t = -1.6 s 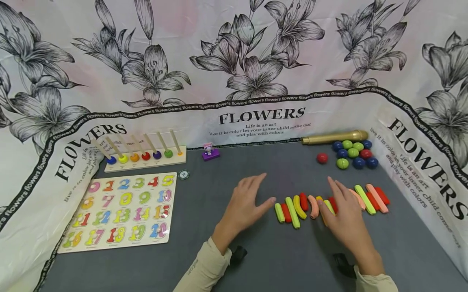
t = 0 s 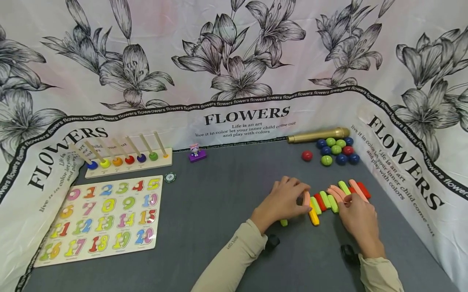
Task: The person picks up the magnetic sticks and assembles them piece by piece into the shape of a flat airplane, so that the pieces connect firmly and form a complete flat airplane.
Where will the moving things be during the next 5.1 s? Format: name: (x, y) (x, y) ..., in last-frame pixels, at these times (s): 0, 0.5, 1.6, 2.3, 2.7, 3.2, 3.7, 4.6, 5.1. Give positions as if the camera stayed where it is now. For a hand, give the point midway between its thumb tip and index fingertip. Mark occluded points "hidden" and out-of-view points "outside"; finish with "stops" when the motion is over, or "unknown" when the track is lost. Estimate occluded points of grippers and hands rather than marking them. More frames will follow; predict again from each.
curved pink magnetic stick: (301, 200) (288, 183) (263, 189) (213, 211) (196, 205) stops
curved pink magnetic stick: (335, 195) (338, 193) (279, 187) (218, 187) (193, 184) (185, 184) (189, 182) stops
left hand: (313, 197) (293, 183) (265, 189) (219, 194) (198, 192) (190, 193) (189, 187) stops
right hand: (344, 201) (350, 197) (287, 190) (232, 182) (206, 176) (196, 176) (209, 171) (280, 162) (306, 150)

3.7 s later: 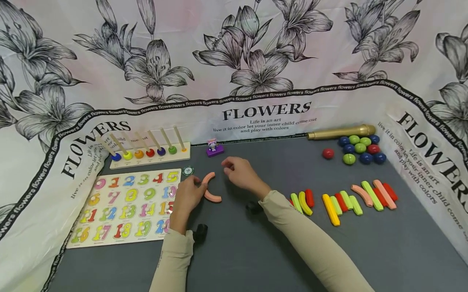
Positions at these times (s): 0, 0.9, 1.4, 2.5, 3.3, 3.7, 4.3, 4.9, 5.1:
short red magnetic stick: (309, 198) (309, 198) (309, 198) (309, 198) (309, 198) (308, 186) (259, 174) (230, 174) (230, 174)
red magnetic ball: (328, 153) (328, 153) (328, 153) (322, 155) (319, 158) stops
left hand: (207, 182) (209, 185) (209, 184) (209, 182) (208, 182) (208, 181) (209, 182) (215, 184) (216, 184)
right hand: (227, 167) (300, 159) (327, 148) (322, 156) (313, 196) (309, 185) (260, 176) (231, 176) (230, 175)

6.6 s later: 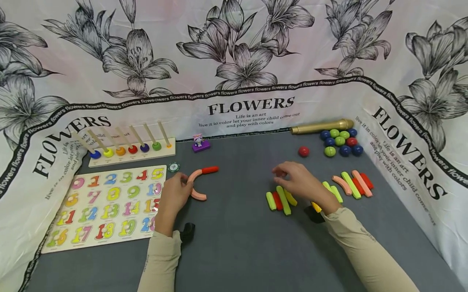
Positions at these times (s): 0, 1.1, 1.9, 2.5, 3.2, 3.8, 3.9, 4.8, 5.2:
short red magnetic stick: (277, 200) (269, 192) (223, 191) (213, 194) (217, 188) (212, 192) (212, 192) (213, 196) (213, 196)
left hand: (195, 180) (208, 197) (208, 195) (207, 196) (208, 196) (207, 195) (207, 195) (206, 196) (205, 176)
right hand: (276, 177) (269, 192) (227, 193) (217, 194) (220, 191) (216, 193) (215, 192) (237, 180) (283, 151)

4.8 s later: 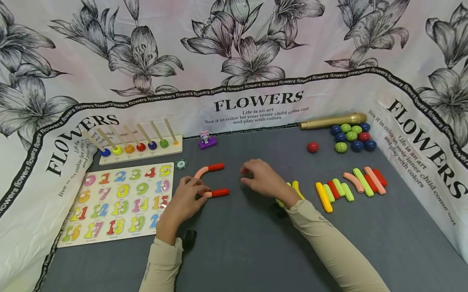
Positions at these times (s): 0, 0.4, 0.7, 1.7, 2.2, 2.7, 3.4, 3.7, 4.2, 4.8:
red magnetic ball: (312, 148) (312, 148) (312, 148) (262, 158) (234, 162) (229, 162) (229, 165) stops
left hand: (213, 194) (211, 174) (215, 165) (220, 167) (221, 167) (220, 166) (219, 166) (217, 173) (227, 193) (226, 194)
right hand: (244, 178) (291, 148) (309, 141) (265, 157) (236, 162) (231, 161) (240, 157) (262, 150) (314, 140) (365, 131)

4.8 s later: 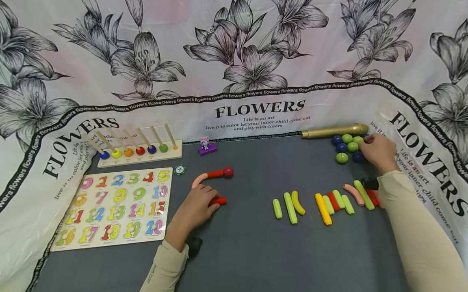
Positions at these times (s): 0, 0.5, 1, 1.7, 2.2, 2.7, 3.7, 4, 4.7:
red magnetic ball: hidden hidden (367, 139) (316, 149) (272, 169) (239, 190) (231, 199) stops
right hand: (367, 142) (373, 146) (371, 136) (320, 144) (277, 164) (243, 187) (233, 199) (233, 199) (271, 189)

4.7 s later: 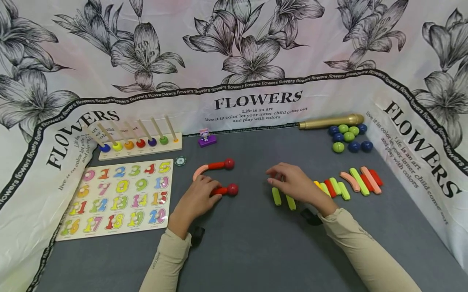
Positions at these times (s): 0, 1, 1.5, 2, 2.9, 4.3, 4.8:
short red magnetic stick: (330, 188) (330, 188) (330, 188) (331, 185) (307, 162) (228, 152) (227, 153)
left hand: (226, 192) (224, 185) (217, 164) (222, 164) stops
right hand: (270, 179) (315, 184) (340, 180) (330, 187) (306, 165) (231, 148) (232, 149)

